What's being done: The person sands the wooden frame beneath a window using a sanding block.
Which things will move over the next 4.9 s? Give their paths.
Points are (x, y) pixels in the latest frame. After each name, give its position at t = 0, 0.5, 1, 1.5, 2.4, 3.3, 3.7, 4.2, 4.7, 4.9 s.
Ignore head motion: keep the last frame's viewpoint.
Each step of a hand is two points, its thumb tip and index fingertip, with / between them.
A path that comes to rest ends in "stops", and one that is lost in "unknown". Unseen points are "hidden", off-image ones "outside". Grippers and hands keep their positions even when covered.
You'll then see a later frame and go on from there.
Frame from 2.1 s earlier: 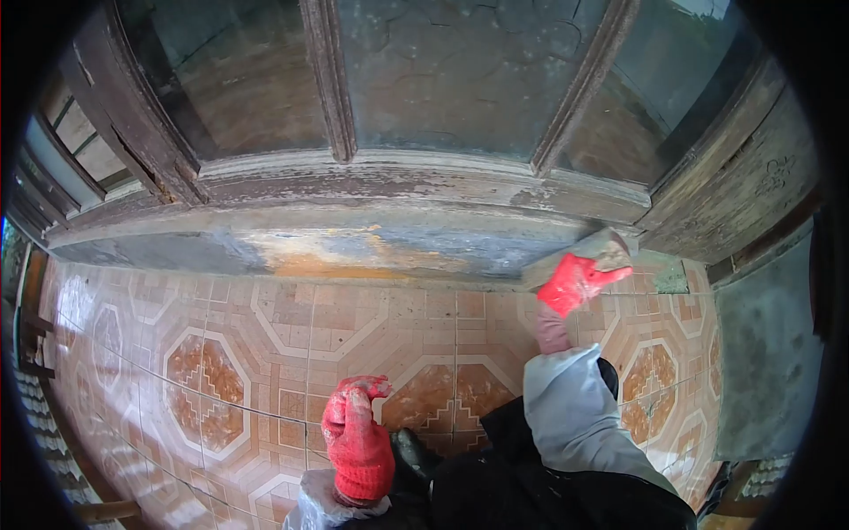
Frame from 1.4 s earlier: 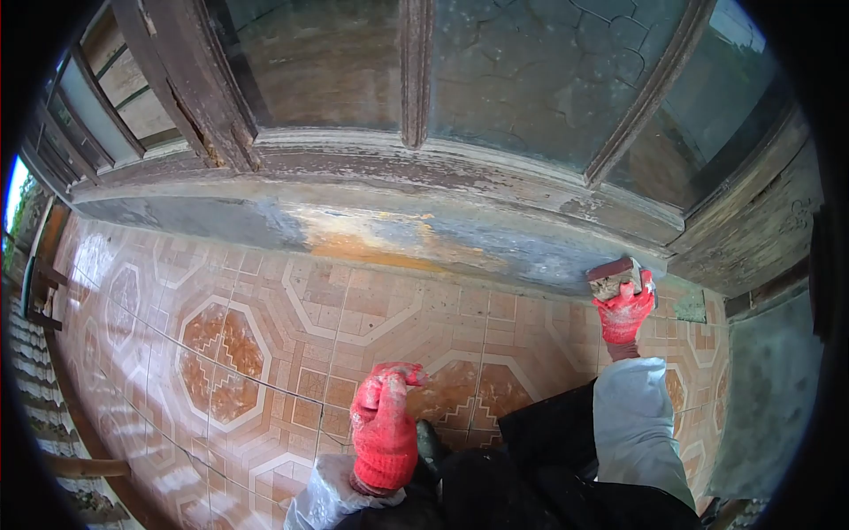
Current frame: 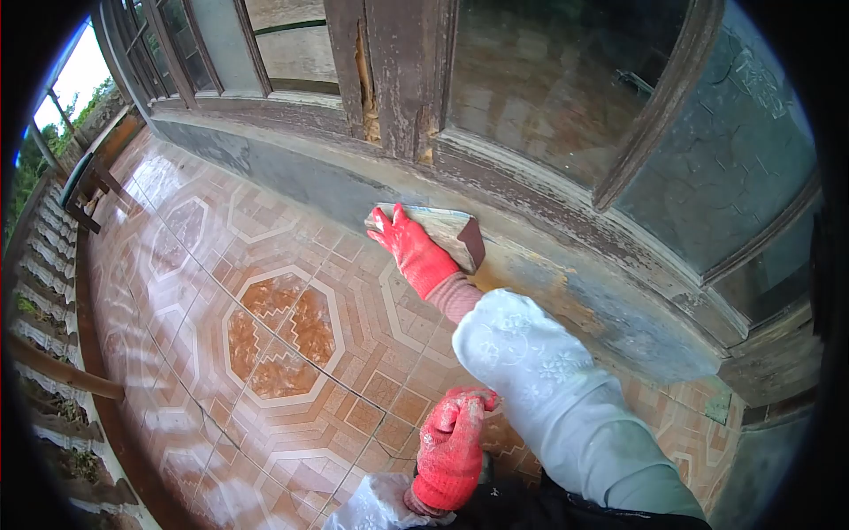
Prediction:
wooden sanding block with reddish sandpaper: (430, 235) (600, 330) (432, 226) (607, 325) (601, 324) (666, 349) (607, 321) (691, 383) (629, 339) (696, 367)
left hand: (477, 406)/(493, 407) (494, 403)/(510, 406) (490, 397)/(505, 398) (497, 404)/(512, 407) (485, 397)/(501, 400) (505, 404)/(516, 404) (478, 404)/(487, 406) (529, 407)/(530, 402) (560, 414)/(558, 413) (543, 409)/(543, 409)
right hand: (395, 244)/(369, 230) (584, 324)/(558, 317) (399, 237)/(368, 224) (585, 330)/(560, 314) (582, 319)/(567, 307) (645, 359)/(675, 340) (580, 328)/(609, 314) (702, 385)/(713, 389) (613, 345)/(635, 339) (697, 363)/(707, 372)

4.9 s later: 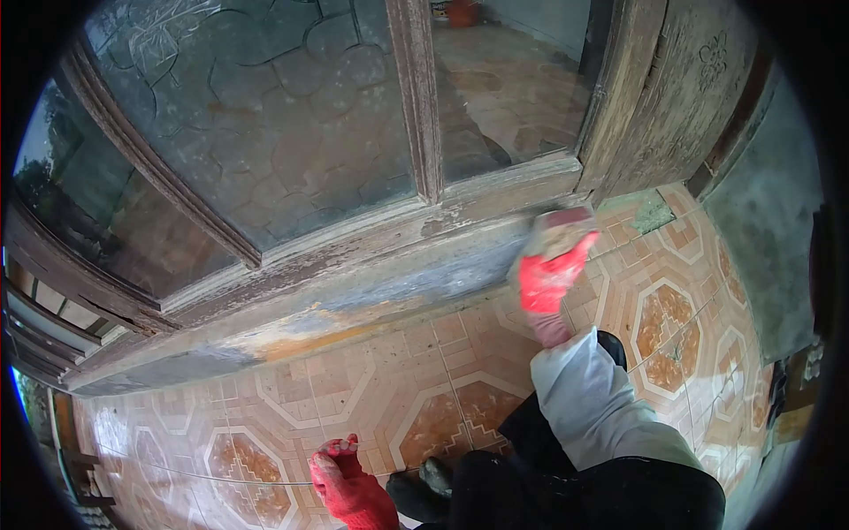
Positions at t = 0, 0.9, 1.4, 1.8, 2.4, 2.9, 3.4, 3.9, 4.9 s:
wooden sanding block with reddish sandpaper: (552, 242) (566, 260) (558, 259) (432, 284) (423, 300) (430, 301) (351, 316) (252, 352) (275, 338)
left hand: (318, 462)/(336, 453) (328, 454)/(347, 449) (327, 456)/(346, 448) (343, 452)/(361, 443) (360, 436)/(355, 419) (383, 381)/(387, 370) (361, 321)/(335, 317) (240, 342)/(243, 364) (272, 338)/(244, 370)
right hand: (546, 241)/(573, 232) (579, 243)/(591, 242) (576, 242)/(597, 245) (444, 287)/(450, 278) (396, 329)/(398, 298) (411, 332)/(365, 329) (356, 326)/(339, 309) (471, 257)/(450, 245) (461, 280)/(440, 269)

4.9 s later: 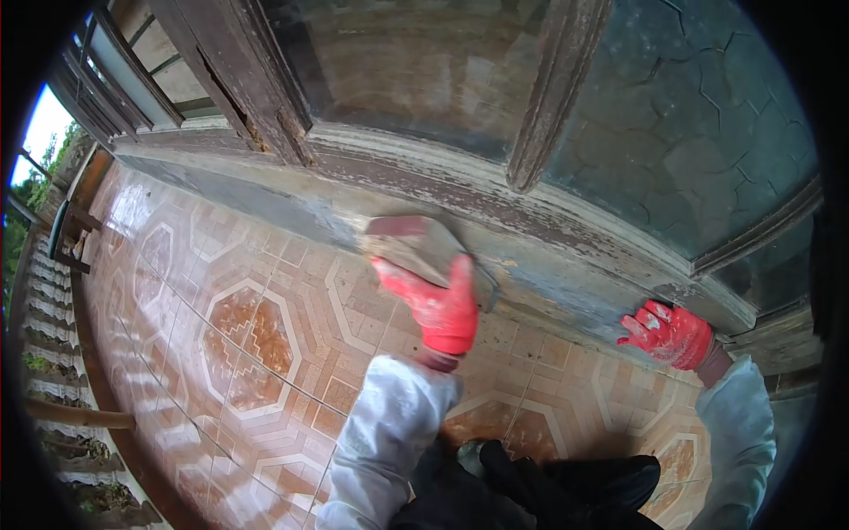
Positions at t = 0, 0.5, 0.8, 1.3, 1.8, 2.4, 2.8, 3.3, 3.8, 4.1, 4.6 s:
wooden sanding block with reddish sandpaper: (427, 258) (429, 260) (374, 245) (408, 254) (444, 268) (472, 281) (491, 284) (514, 294) (480, 284) (362, 251) (407, 269)
left hand: (425, 258)/(357, 265) (430, 253)/(355, 256) (376, 234)/(328, 248) (412, 245)/(341, 251) (449, 264)/(373, 267) (479, 275)/(402, 270) (487, 279)/(411, 282) (511, 285)/(433, 291) (466, 269)/(396, 279) (354, 231)/(321, 250) (422, 249)/(361, 264)
right hand: (631, 339)/(630, 319) (629, 340)/(630, 318) (630, 339)/(631, 317) (631, 341)/(630, 318) (631, 338)/(631, 317) (636, 339)/(630, 317) (635, 340)/(629, 315) (641, 339)/(627, 312) (635, 339)/(631, 317) (643, 337)/(631, 315) (562, 396)/(575, 383)

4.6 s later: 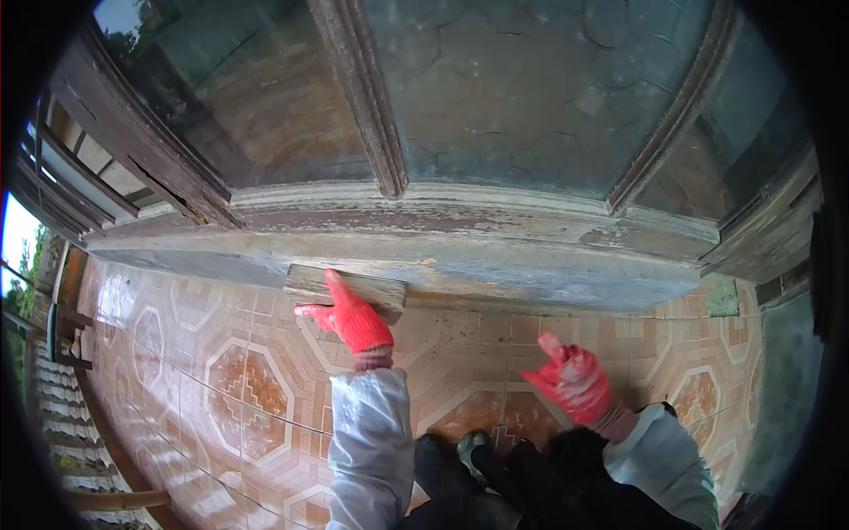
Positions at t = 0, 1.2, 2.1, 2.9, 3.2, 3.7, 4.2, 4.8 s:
wooden sanding block with reddish sandpaper: (345, 291) (537, 296) (625, 307) (624, 301) (483, 299) (526, 297) (579, 303) (642, 303)
left hand: (347, 271)/(310, 298) (487, 403)/(458, 354) (397, 431)/(385, 391) (358, 424)/(354, 391) (377, 427)/(380, 399) (440, 457)/(433, 423) (467, 442)/(461, 412) (565, 316)/(592, 278)
right hand: (534, 370)/(541, 354) (551, 299)/(598, 307) (651, 298)/(663, 310) (647, 292)/(666, 305) (522, 294)/(557, 304) (587, 297)/(613, 302) (603, 314)/(638, 305) (649, 298)/(692, 305)

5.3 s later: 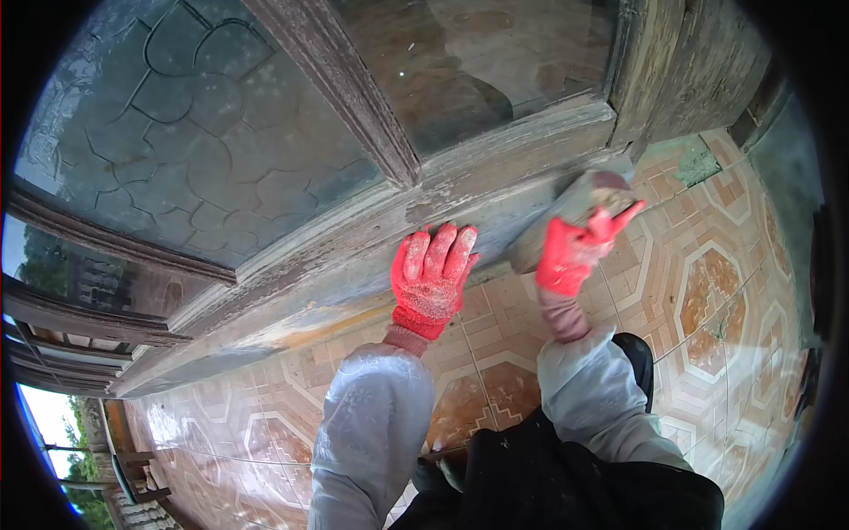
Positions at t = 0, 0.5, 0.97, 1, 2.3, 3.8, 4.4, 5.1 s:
wooden sanding block with reddish sandpaper: (570, 220) (493, 264) (356, 313) (356, 313) (454, 279) (600, 223) (545, 232) (547, 234)
left hand: (473, 260)/(469, 233) (413, 366)/(400, 334) (368, 464)/(329, 445) (368, 464)/(328, 445) (388, 465)/(363, 439) (417, 469)/(398, 437) (442, 460)/(414, 435) (323, 494)/(280, 473)
right hand: (580, 213)/(622, 195) (461, 293)/(477, 265) (337, 350)/(307, 336) (339, 351)/(310, 336) (455, 286)/(471, 275) (620, 205)/(651, 199) (575, 218)/(619, 204) (557, 223)/(591, 213)

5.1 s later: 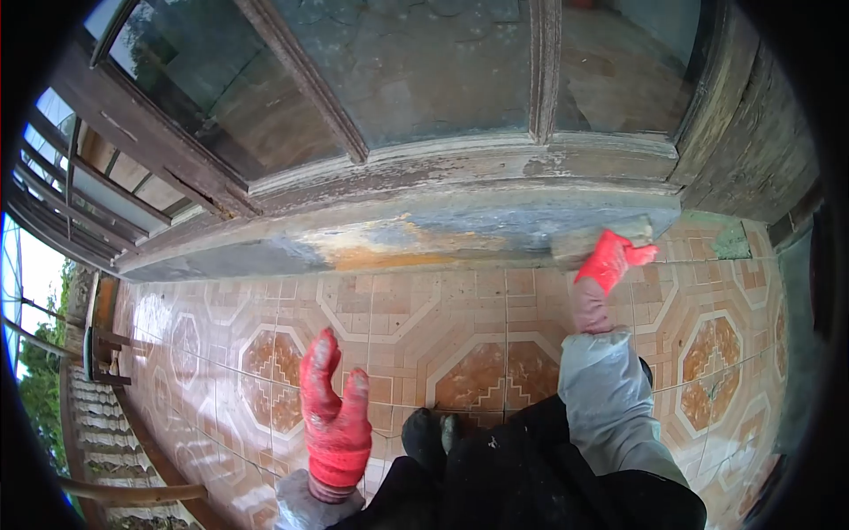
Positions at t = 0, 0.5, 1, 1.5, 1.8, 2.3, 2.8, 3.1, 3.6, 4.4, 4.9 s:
wooden sanding block with reddish sandpaper: (601, 242) (570, 240) (568, 240) (416, 243) (375, 216) (333, 242) (316, 246) (319, 255) (324, 233) (355, 241) (377, 238)
left hand: (364, 377)/(334, 337) (509, 335)/(503, 305) (536, 240)/(539, 240) (400, 233)/(380, 245) (420, 213)/(343, 234) (340, 233)/(293, 254) (313, 236)/(273, 254) (307, 242)/(277, 260) (338, 226)/(285, 249) (353, 230)/(305, 250) (370, 224)/(322, 249)
right hand: (612, 235)/(639, 238) (593, 239)/(627, 244) (568, 256)/(571, 239) (546, 248)/(535, 238) (546, 258)/(538, 247) (541, 257)/(536, 231) (563, 221)/(557, 182) (556, 223)/(550, 186) (551, 223)/(546, 188) (575, 216)/(574, 187) (603, 217)/(603, 187)

